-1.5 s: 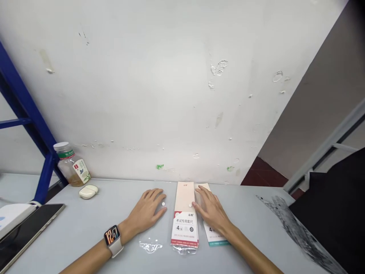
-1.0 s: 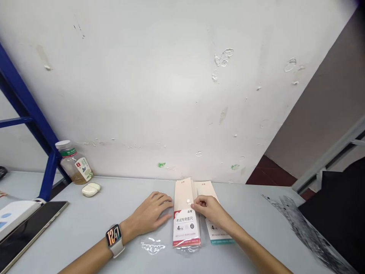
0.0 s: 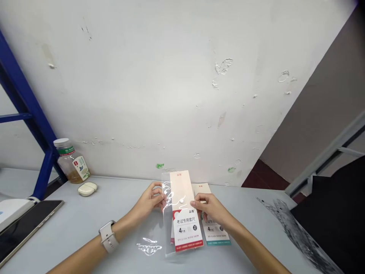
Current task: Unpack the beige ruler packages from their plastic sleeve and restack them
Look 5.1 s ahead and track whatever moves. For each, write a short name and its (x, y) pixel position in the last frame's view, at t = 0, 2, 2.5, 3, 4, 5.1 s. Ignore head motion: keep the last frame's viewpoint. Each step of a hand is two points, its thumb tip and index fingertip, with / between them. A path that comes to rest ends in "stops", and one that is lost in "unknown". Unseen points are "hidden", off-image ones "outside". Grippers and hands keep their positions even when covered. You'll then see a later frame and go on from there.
beige ruler card with red label: (185, 210) (212, 214) (207, 201) (207, 201) (207, 201) hidden
beige ruler card with red label: hidden (184, 214) (184, 214) (184, 214) (183, 209) (213, 214)
clear plastic sleeve: (176, 214) (152, 220) (152, 220) (152, 220) (152, 220) hidden
clear plastic sleeve: hidden (184, 216) (184, 216) (184, 216) (182, 212) (153, 214)
right hand: (190, 201)/(197, 208) (212, 206)/(224, 214) (191, 207)/(196, 212) (192, 205)/(196, 211) (189, 202)/(197, 209) (215, 199)/(222, 203)

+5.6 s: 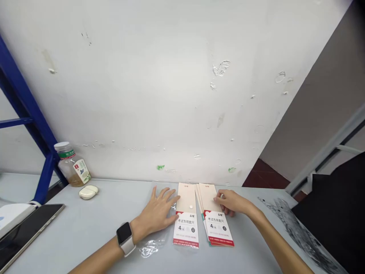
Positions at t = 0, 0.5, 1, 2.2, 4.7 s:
beige ruler card with red label: (186, 214) (186, 214) (186, 214) (185, 212) (196, 211)
clear plastic sleeve: (186, 217) (186, 217) (186, 217) (185, 215) (167, 216)
left hand: (177, 216)/(180, 199) (171, 212)/(174, 204) (179, 223)/(178, 207) (178, 220)/(177, 209) (164, 196)/(161, 194)
right hand: (213, 200)/(219, 202) (213, 194)/(214, 198) (197, 209)/(198, 215) (193, 212)/(193, 198) (205, 192)/(206, 200)

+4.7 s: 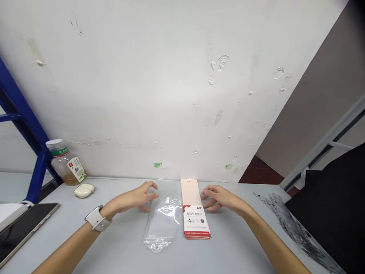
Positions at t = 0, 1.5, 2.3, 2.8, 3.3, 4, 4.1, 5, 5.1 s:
left hand: (162, 193)/(159, 191) (167, 201)/(169, 198) (167, 212)/(167, 189) (166, 210)/(163, 188) (167, 212)/(166, 188) (167, 210)/(163, 187) (167, 210)/(163, 187) unknown
right hand: (202, 189)/(203, 196) (196, 196)/(194, 193) (186, 221)/(184, 197) (186, 221)/(184, 198) unknown

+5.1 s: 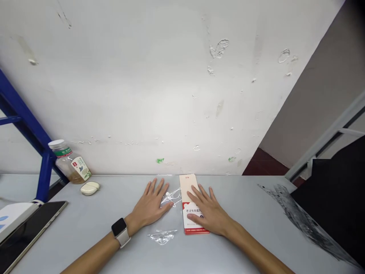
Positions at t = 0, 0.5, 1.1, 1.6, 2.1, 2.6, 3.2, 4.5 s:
beige ruler card with red label: (192, 202) (194, 202) (198, 201) (194, 217) (181, 220) (179, 219) (180, 222) (167, 232)
clear plastic sleeve: (167, 208) (167, 208) (167, 209) (163, 223) (163, 233) (162, 230) (161, 231) (164, 234)
right hand: (189, 216)/(187, 192) (193, 204)/(191, 196) (201, 207)/(200, 203) (193, 206)/(196, 187) (182, 209)/(185, 195) (183, 210)/(183, 197) (186, 210)/(183, 200) (177, 225)/(175, 212)

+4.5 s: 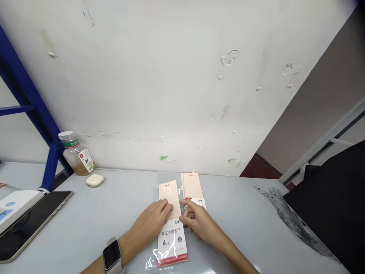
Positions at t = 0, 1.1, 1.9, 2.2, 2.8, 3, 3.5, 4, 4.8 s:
beige ruler card with red label: (193, 193) (193, 193) (199, 203) (197, 207) (195, 217) (197, 218) (191, 217) (184, 220) (180, 213)
beige ruler card with red label: (171, 222) (149, 205) (138, 201) stops
clear plastic sleeve: hidden (169, 204) (169, 204) (167, 206) (170, 215) (170, 215) (170, 220) (171, 222) (178, 214)
clear plastic sleeve: (168, 224) (149, 207) (138, 203) stops
left hand: (168, 213)/(169, 219) (150, 199)/(156, 205) (168, 196)/(172, 192) (167, 196)/(170, 195) (170, 198)/(174, 204) (173, 201)/(176, 208) (174, 207)/(178, 211) (175, 210)/(181, 213) (172, 195)/(170, 198)
right hand: (180, 218)/(177, 205) (193, 204)/(192, 196) (200, 200)/(200, 190) (201, 199)/(200, 188) (195, 205)/(195, 202) (196, 205)/(195, 195) (192, 207)/(192, 194) (185, 211)/(185, 198) (186, 205)/(185, 191)

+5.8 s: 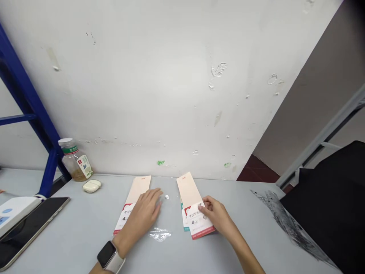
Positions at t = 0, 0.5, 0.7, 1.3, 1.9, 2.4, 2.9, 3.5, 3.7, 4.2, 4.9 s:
beige ruler card with red label: (193, 204) (188, 217) (187, 218) (180, 218) (178, 218) (174, 219) (171, 216) (176, 208) (174, 211) (148, 199) (137, 202)
beige ruler card with teal label: (184, 211) (184, 211) (184, 211) (184, 211) (184, 211) (184, 211) (184, 211) (184, 211) (184, 211) (184, 211) (196, 206)
clear plastic sleeve: (162, 209) (159, 220) (163, 220) (160, 221) (161, 221) (162, 221) (163, 219) (174, 211) (173, 212) (148, 201) (137, 205)
left hand: (159, 202)/(164, 195) (163, 205)/(166, 210) (165, 204)/(167, 210) (168, 208)/(170, 217) (165, 210)/(169, 215) (164, 212)/(170, 213) (165, 209)/(170, 212) (167, 199)/(163, 199) (171, 202)/(165, 203) (149, 192)/(148, 188) (139, 192)/(137, 191)
right hand: (199, 207)/(200, 207) (194, 214)/(192, 207) (192, 215)/(188, 209) (186, 218)/(185, 202) (185, 219)/(185, 204) (180, 220)/(181, 205) (177, 219)/(179, 205) (185, 211)/(187, 194) (184, 214)/(184, 199) (188, 210)/(186, 201) (200, 222)/(200, 208)

